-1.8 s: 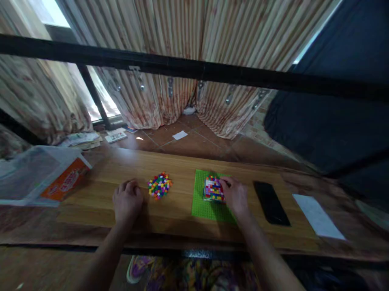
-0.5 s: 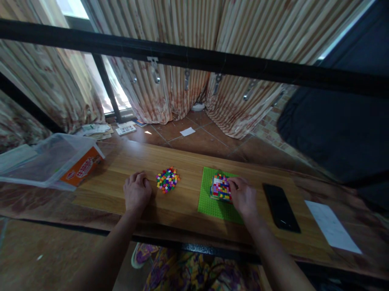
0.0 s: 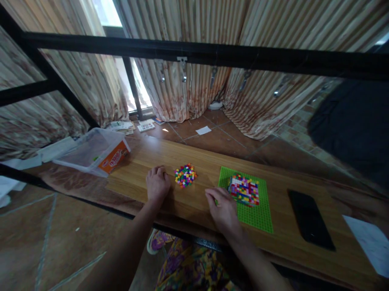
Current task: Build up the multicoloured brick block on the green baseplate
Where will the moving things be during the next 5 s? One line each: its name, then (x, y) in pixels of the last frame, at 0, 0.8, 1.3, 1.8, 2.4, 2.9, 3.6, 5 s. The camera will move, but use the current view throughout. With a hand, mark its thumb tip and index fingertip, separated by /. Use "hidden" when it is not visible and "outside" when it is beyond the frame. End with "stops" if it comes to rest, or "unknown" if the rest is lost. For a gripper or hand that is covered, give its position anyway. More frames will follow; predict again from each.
small red brick: hidden hidden (194, 186) (200, 183) (199, 183) (245, 184) (251, 181) hidden
right hand: (209, 193)/(204, 193) (189, 189)/(187, 191) (197, 192)/(192, 192) (207, 187)/(201, 187) (200, 185)/(197, 187) (248, 184)/(243, 182) (253, 182)/(251, 181) (199, 188)/(197, 187)

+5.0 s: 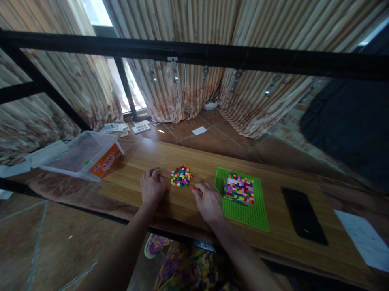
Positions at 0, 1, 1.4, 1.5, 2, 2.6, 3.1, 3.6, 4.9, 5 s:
small orange brick: (194, 188) (250, 186) (247, 181) (247, 181) (247, 179) (252, 179) hidden hidden hidden hidden
small toy brick: hidden hidden hidden hidden hidden hidden hidden (191, 176) (252, 183) (250, 182)
right hand: (195, 190)/(192, 189) (251, 186)/(249, 185) (250, 181)/(248, 182) (250, 181)/(247, 181) (247, 181)/(249, 178) (251, 182)/(253, 177) (221, 182)/(217, 179) (192, 178)/(188, 177) (253, 181)/(250, 183) (252, 182)/(249, 183)

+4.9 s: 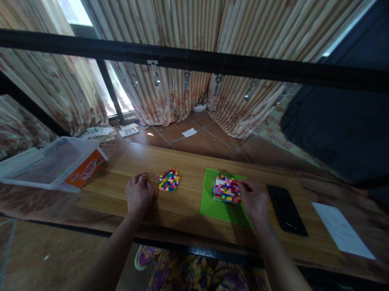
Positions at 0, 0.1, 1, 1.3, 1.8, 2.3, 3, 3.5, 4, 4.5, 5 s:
small toy brick: hidden hidden hidden hidden hidden (180, 177) (226, 191) (242, 183) (241, 181) (239, 180) (238, 180)
right hand: (239, 182)/(237, 183) (238, 182)/(236, 183) (236, 178)/(235, 178) (239, 178)/(238, 179) (212, 175)/(208, 173) (181, 179)/(176, 179) (228, 192)/(226, 189) (242, 184)/(242, 183) (238, 182)/(242, 182) (236, 180)/(240, 180) (238, 182)/(237, 180)

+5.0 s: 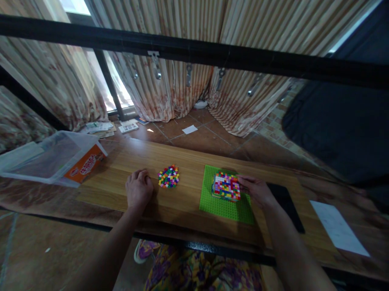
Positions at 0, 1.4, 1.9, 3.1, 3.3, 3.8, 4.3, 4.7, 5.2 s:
pile of small multicoloured bricks: (169, 177) (173, 187) (182, 194) stops
small purple brick: hidden (170, 173) (170, 173) (221, 174) (217, 175) (217, 176) hidden hidden hidden
left hand: (148, 177)/(149, 173) (175, 185)/(175, 177) (165, 170)/(166, 164) (172, 182)/(175, 175) stops
right hand: (238, 179)/(236, 177) (169, 189)/(164, 180) (182, 177)/(176, 174) (225, 178)/(218, 176) (220, 176)/(215, 176) (220, 176)/(216, 179) (223, 177)/(219, 176) (220, 180)/(216, 178) (220, 180)/(214, 178)

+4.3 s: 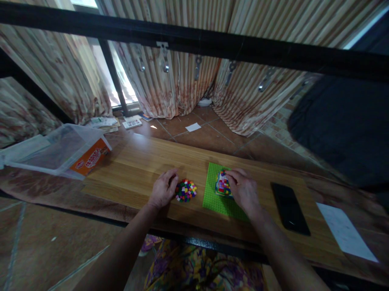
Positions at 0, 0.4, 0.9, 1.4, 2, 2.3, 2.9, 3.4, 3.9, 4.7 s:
small toy brick: hidden hidden hidden hidden hidden hidden hidden hidden (193, 192) (218, 183)
right hand: (227, 175)/(223, 174) (225, 177)/(220, 176) (224, 177)/(218, 176) (226, 179)/(219, 175) (226, 179)/(219, 175) (226, 179)/(219, 176) (223, 187)/(217, 182) (195, 197)/(191, 192) (195, 195)/(190, 192) (221, 184)/(215, 183)

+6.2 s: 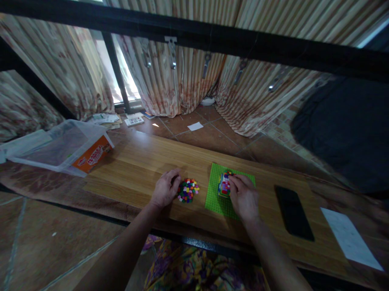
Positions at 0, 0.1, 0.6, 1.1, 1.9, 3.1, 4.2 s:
small toy brick: hidden hidden hidden hidden (193, 200) (234, 178) (233, 173)
right hand: (231, 181)/(225, 178) (231, 181)/(225, 178) (231, 181)/(224, 180) (215, 201)/(209, 198) (195, 201)/(191, 203) (237, 179)/(230, 178) (237, 180)/(230, 173)

